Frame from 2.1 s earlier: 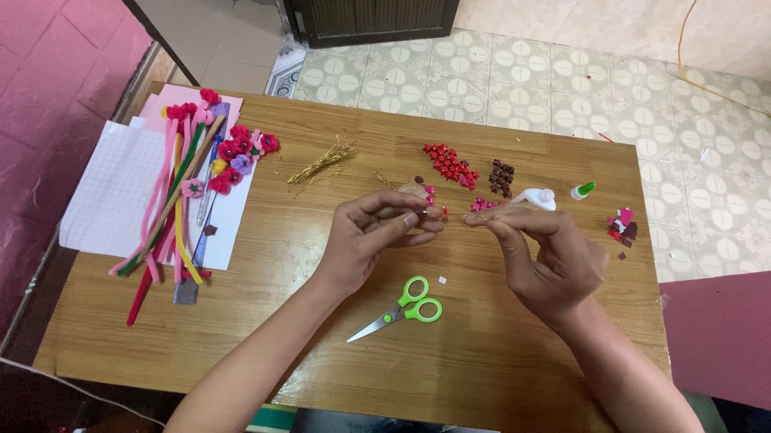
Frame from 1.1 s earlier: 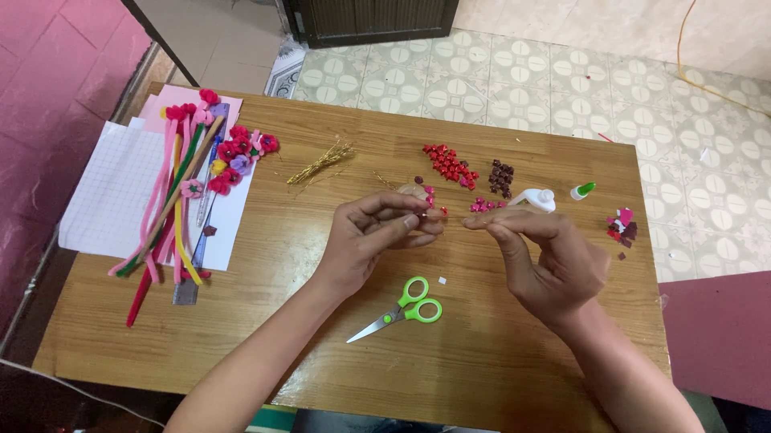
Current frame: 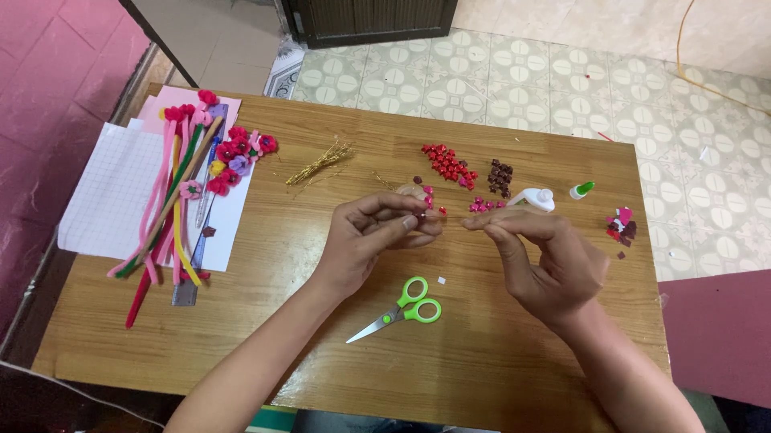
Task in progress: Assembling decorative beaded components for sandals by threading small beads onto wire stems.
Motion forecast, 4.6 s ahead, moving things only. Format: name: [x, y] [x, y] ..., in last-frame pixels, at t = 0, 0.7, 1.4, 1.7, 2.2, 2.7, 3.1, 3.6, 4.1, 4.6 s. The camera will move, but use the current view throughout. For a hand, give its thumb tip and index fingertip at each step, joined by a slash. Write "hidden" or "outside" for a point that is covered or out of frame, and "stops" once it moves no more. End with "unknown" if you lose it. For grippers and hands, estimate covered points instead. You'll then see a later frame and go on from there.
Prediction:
dark maroon bead: [420, 218] [432, 228] [422, 214] [426, 215] [430, 221] [474, 175] [458, 192] [436, 195] stops
left hand: [415, 222]/[422, 205] [425, 233]/[433, 215] [414, 216]/[424, 198] [414, 216]/[429, 204] [424, 223]/[435, 214] [392, 231]/[398, 168] [401, 225]/[403, 172] [406, 223]/[407, 174] stops
right hand: [485, 222]/[493, 224] [458, 224]/[458, 223] [440, 232]/[448, 199] [433, 222]/[436, 195] [432, 223]/[431, 211] [472, 187]/[474, 173] [459, 195]/[456, 189] [438, 200]/[439, 194] [444, 187]/[442, 177] [455, 180]/[449, 172]

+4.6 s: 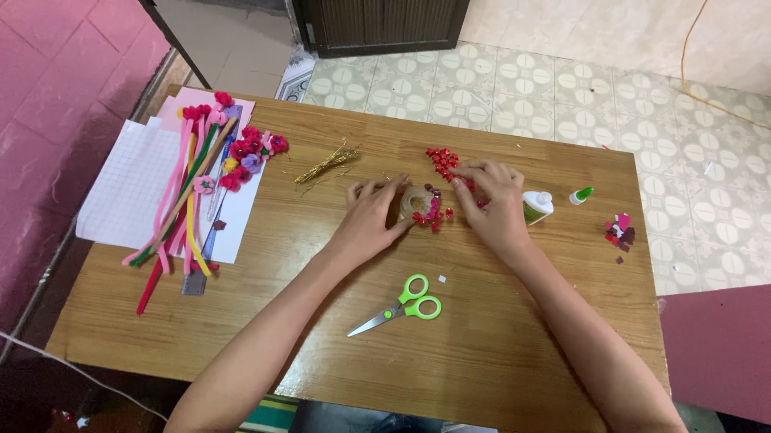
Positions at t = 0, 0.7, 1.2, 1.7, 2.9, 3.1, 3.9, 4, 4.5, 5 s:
thin gold wire stem: hidden hidden hidden [359, 171] [452, 216] hidden hidden hidden hidden [461, 217]
shiny red bead: hidden hidden hidden hidden hidden hidden hidden hidden [513, 157] [437, 213]
left hand: [413, 223]/[407, 176] [331, 180]/[326, 174] [337, 186]/[332, 182] [369, 185]/[368, 181] [441, 215]/[439, 224] [463, 185]/[467, 186] [481, 190]/[477, 187] [478, 191]/[474, 186] [508, 164]/[518, 152] [434, 219]/[440, 198]
right hand: [456, 180]/[451, 172] [475, 169]/[468, 165] [473, 171]/[464, 162] [467, 175]/[456, 168] [465, 220]/[463, 222] [610, 161]/[609, 167] [677, 134]/[688, 132] [670, 139]/[677, 139] [597, 160]/[602, 158] [466, 220]/[463, 213]

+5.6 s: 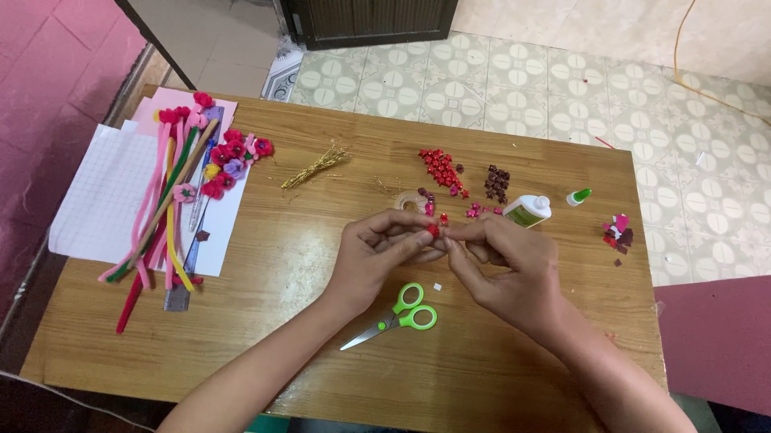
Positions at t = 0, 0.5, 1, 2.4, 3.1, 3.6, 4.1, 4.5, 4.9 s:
shiny red bead: [432, 230] [436, 235] [432, 230] [398, 235] [404, 243] [397, 229] [427, 226] [430, 231] [430, 234]
left hand: [431, 237]/[437, 221] [432, 240]/[438, 224] [430, 238]/[434, 222] [431, 246]/[431, 236] [426, 239]/[425, 238] [420, 229]/[426, 221] [424, 233]/[440, 208] [429, 245]/[434, 219] [430, 246]/[433, 222]

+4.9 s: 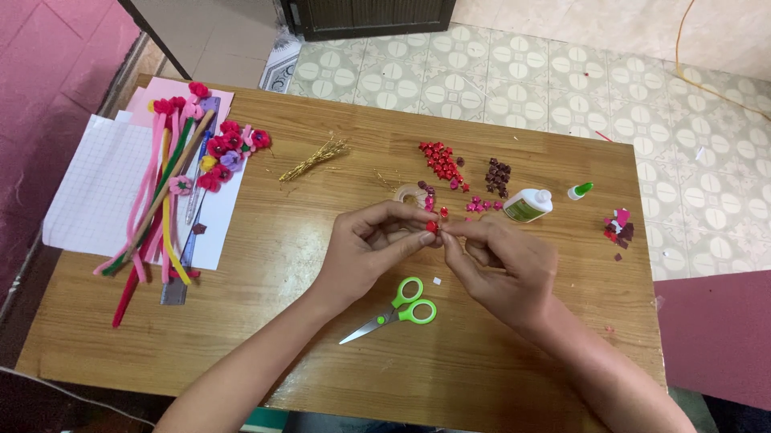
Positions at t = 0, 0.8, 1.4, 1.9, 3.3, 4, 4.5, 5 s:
thin gold wire stem: [442, 231] [461, 232] [447, 226] [447, 226] [452, 220] [445, 222] stops

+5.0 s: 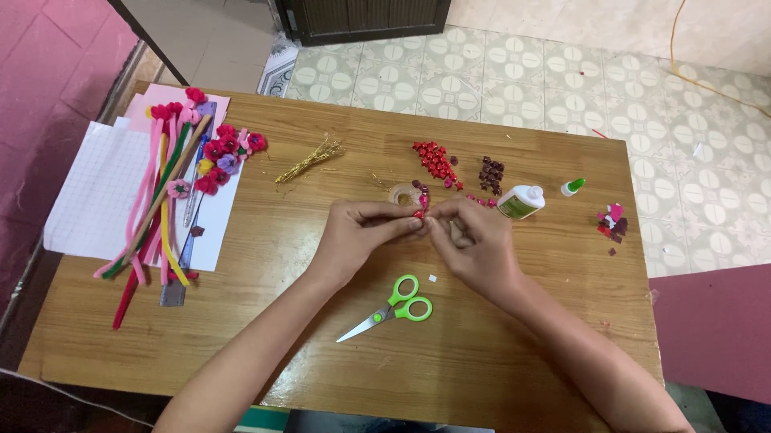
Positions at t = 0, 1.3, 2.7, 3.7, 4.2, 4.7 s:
thin gold wire stem: [436, 219] [433, 219] [433, 217] [451, 207] [472, 202] [584, 159]
shiny red bead: [418, 214] hidden [424, 216] [400, 195] [417, 216] [416, 214]
left hand: [418, 228]/[421, 212] [408, 226]/[423, 223] [421, 229]/[421, 210] [399, 204]/[399, 189] [417, 224]/[420, 210] [412, 225]/[415, 212]
right hand: [431, 223]/[429, 217] [433, 224]/[428, 227] [432, 217]/[426, 222] [455, 208]/[452, 200] [475, 189]/[477, 197] [599, 137]/[606, 153]

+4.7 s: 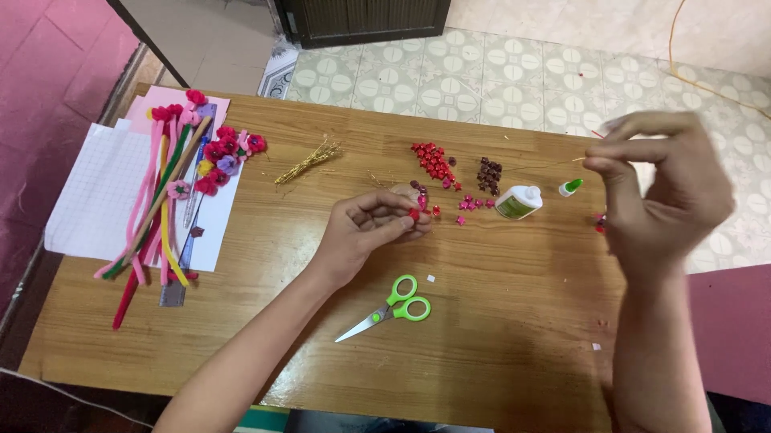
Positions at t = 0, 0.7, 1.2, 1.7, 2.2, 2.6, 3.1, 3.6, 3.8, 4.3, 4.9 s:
thin gold wire stem: [578, 159] [559, 177] [548, 179] [563, 173] [554, 168] [480, 227] [468, 230] [467, 230] [467, 230] [463, 228] [438, 226]
right hand: [593, 137]/[599, 153] [581, 165]/[574, 172] [575, 171]/[559, 178] [584, 164]/[584, 170] [580, 153]/[587, 160] [500, 214]/[505, 234] [493, 214]/[496, 235] [489, 215]/[493, 235] [493, 215]/[494, 237] [485, 219]/[489, 237] [462, 235]/[455, 232]

